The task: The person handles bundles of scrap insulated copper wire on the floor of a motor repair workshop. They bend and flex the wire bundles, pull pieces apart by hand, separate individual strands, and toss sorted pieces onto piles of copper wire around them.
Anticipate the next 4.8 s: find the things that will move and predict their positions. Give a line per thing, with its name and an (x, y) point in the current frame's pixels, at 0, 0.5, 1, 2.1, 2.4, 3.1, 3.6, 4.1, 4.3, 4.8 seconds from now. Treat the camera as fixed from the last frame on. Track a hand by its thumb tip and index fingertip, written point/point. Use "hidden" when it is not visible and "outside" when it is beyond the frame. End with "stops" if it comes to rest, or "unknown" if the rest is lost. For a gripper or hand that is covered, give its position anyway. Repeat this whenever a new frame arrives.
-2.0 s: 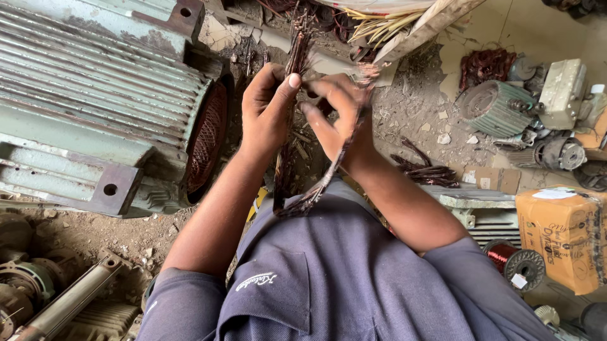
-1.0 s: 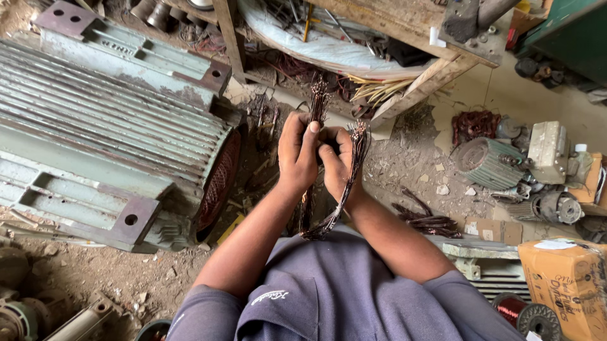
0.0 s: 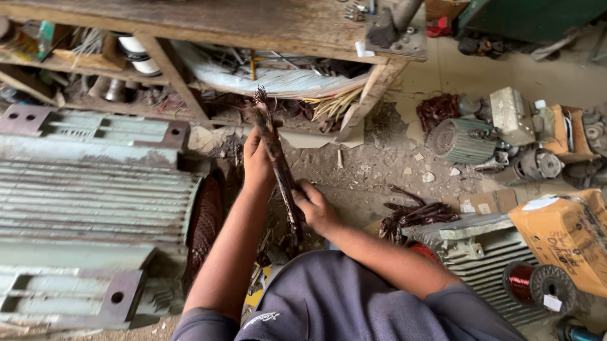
U-shaped copper wire bundle: (283, 180) (331, 165) (329, 164) (261, 178) (252, 179) (242, 216) (247, 199) (225, 154) (231, 123) (243, 90)
yellow-handled T-wrench: (252, 64) (252, 64) (252, 64) (252, 64) (252, 64) (267, 77) (276, 85) (324, 138) (349, 134) (379, 93)
tan insulation paper strip: hidden hidden hidden (282, 151) (274, 156) (253, 181) (252, 168) (244, 108) (255, 72) (266, 50)
left hand: (269, 129)/(277, 121) (266, 137)/(298, 133) (304, 114)/(312, 123) (193, 187)/(231, 172) (222, 175)/(239, 174) (243, 224)/(241, 223) (249, 215)/(245, 214) (225, 167)/(226, 162) (222, 132)/(227, 133) (237, 81)/(238, 98)
right hand: (295, 193)/(291, 195) (341, 140)/(339, 142) (340, 144)/(332, 119) (293, 143)/(297, 130) (287, 143)/(281, 130) unknown

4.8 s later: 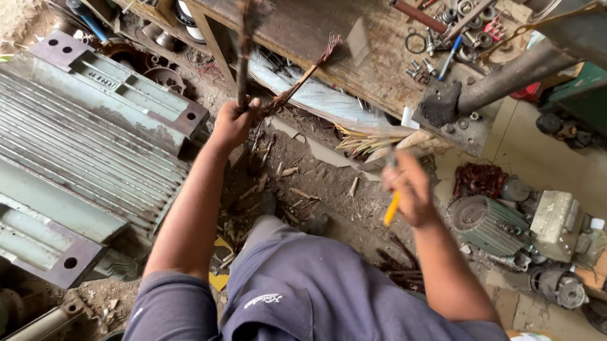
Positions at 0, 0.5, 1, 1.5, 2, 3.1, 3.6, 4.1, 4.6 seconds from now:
U-shaped copper wire bundle: (266, 110) (259, 114) (254, 123) (243, 112) (210, 135) (261, 202) (294, 272) (318, 276) (310, 255)
yellow-handled T-wrench: (395, 189) (375, 135) (362, 161) (362, 202) (337, 139) (309, 78) stops
tan insulation paper strip: (305, 78) (303, 78) (288, 83) (274, 87) (259, 91) (321, 162) (357, 227) (358, 228) (349, 203)
left hand: (261, 99)/(258, 116) (249, 84)/(250, 106) (247, 83)/(248, 104) (226, 80)/(231, 100) (176, 114)/(179, 134) (215, 167)/(222, 191) (261, 228)/(272, 243) (280, 253)/(285, 262) (284, 232)/(301, 254)
right hand: (386, 178)/(377, 163) (344, 135)/(347, 131) (345, 140)/(351, 134) (348, 191)/(354, 184) (342, 119)/(348, 122) (319, 164)/(310, 157) (365, 221)/(355, 220) (357, 227)/(354, 223) (352, 196)/(351, 199)

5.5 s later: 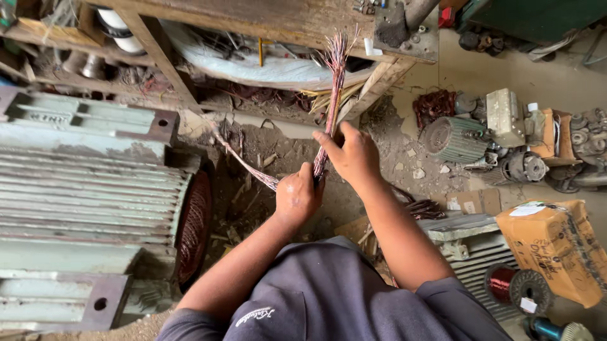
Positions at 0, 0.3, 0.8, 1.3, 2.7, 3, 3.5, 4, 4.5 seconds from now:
U-shaped copper wire bundle: (319, 169) (315, 165) (320, 159) (316, 180) (299, 173) (308, 187) (317, 208) (288, 169) (264, 172)
tan insulation paper strip: (336, 128) (338, 118) (343, 133) (346, 142) (327, 151) (335, 170) (340, 164) (326, 150) (281, 146)
left hand: (324, 176)/(309, 176) (317, 175)/(304, 176) (322, 179)/(313, 179) (317, 194)/(302, 189) (293, 195)/(292, 203) (305, 209)/(293, 204) (310, 223)/(297, 215) (291, 195)/(287, 203) (256, 173)/(260, 192)
right hand: (315, 137)/(339, 145) (325, 129)/(333, 141) (344, 132)/(335, 139) (345, 126)/(342, 135) (333, 143)/(327, 146) (349, 143)/(340, 141) (351, 150)/(337, 155) (341, 163)/(350, 126) (305, 184)/(318, 161)

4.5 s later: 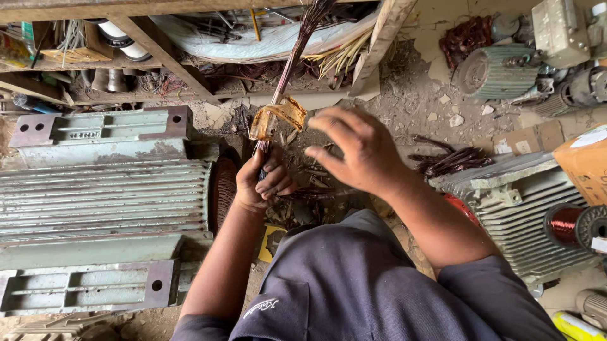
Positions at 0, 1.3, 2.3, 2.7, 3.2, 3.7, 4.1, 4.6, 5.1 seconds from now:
U-shaped copper wire bundle: (266, 147) (347, 132) (368, 129) (358, 128) (336, 121) (326, 126) (333, 126) (327, 130) (335, 132)
tan insulation paper strip: (277, 117) (380, 89) (400, 110) hidden hidden hidden hidden hidden hidden
left hand: (257, 149)/(266, 167) (352, 151)/(349, 168) (373, 151)/(369, 167) (366, 143)/(364, 155) (340, 135)/(344, 152) (333, 138)/(337, 153) (338, 139)/(342, 151) (332, 141)/(336, 158) (346, 149)/(345, 161)
right hand: (305, 151)/(314, 125) (398, 99)/(396, 105) (402, 95)/(396, 103) (384, 95)/(390, 100) (368, 97)/(375, 85) (347, 111)/(351, 111) (343, 107)/(347, 106) (351, 103)/(354, 102) (351, 107)/(352, 111)

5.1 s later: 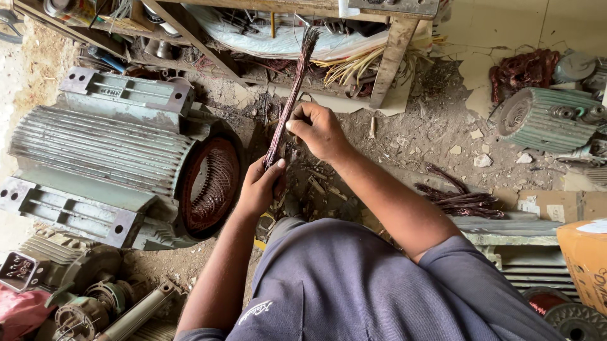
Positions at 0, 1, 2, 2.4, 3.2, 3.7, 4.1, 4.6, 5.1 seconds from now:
U-shaped copper wire bundle: (275, 144) (288, 186) (248, 146) (282, 155) (305, 165) (325, 144) (321, 146) (359, 137) (371, 190)
left hand: (281, 162)/(280, 173) (280, 191)/(273, 187) (241, 126)/(239, 124) (255, 166)/(252, 154) (274, 198)/(269, 195) (291, 156)/(288, 149) (291, 172)/(288, 167) (330, 138)/(324, 138) (360, 180)/(363, 170)
right hand: (291, 125)/(293, 129) (346, 153)/(313, 120) (334, 122)/(294, 109) (306, 121)/(293, 110) (328, 145)/(322, 148) (351, 149)/(350, 146) (342, 145)/(335, 133) (373, 152)/(380, 144) (381, 209)/(391, 208)

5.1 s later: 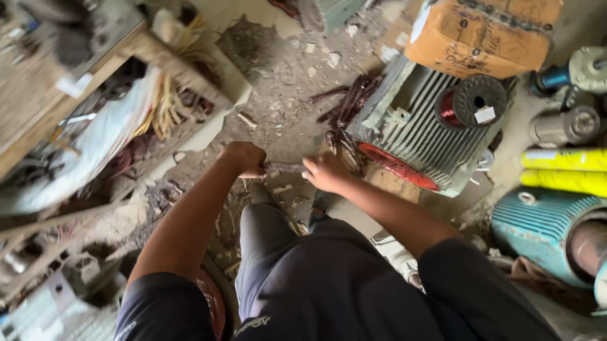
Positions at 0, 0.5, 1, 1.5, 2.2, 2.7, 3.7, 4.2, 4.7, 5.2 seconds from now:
U-shaped copper wire bundle: (285, 168) (340, 122) (352, 124) (343, 129) (343, 129) hidden hidden hidden hidden hidden
copper wire bundle with paper wrapping: hidden hidden (350, 149) (347, 151) (353, 165) (286, 137) (150, 302) (121, 317) (109, 317) (110, 332)
left hand: (264, 174)/(259, 164) (308, 142)/(305, 127) (285, 152)/(281, 147) (295, 165)/(293, 159) (290, 177)/(287, 170) (246, 157)/(181, 137) (174, 279)/(183, 266) (160, 278)/(157, 281) (159, 277)/(156, 282) (160, 289)/(156, 297)
right hand: (300, 174)/(306, 165) (336, 131)/(348, 120) (333, 134)/(342, 124) (330, 160)/(344, 155) (350, 186)/(351, 180) (301, 143)/(298, 122) (160, 264)/(154, 256) (145, 268)/(130, 279) (151, 268)/(137, 283) (161, 271)/(142, 282)

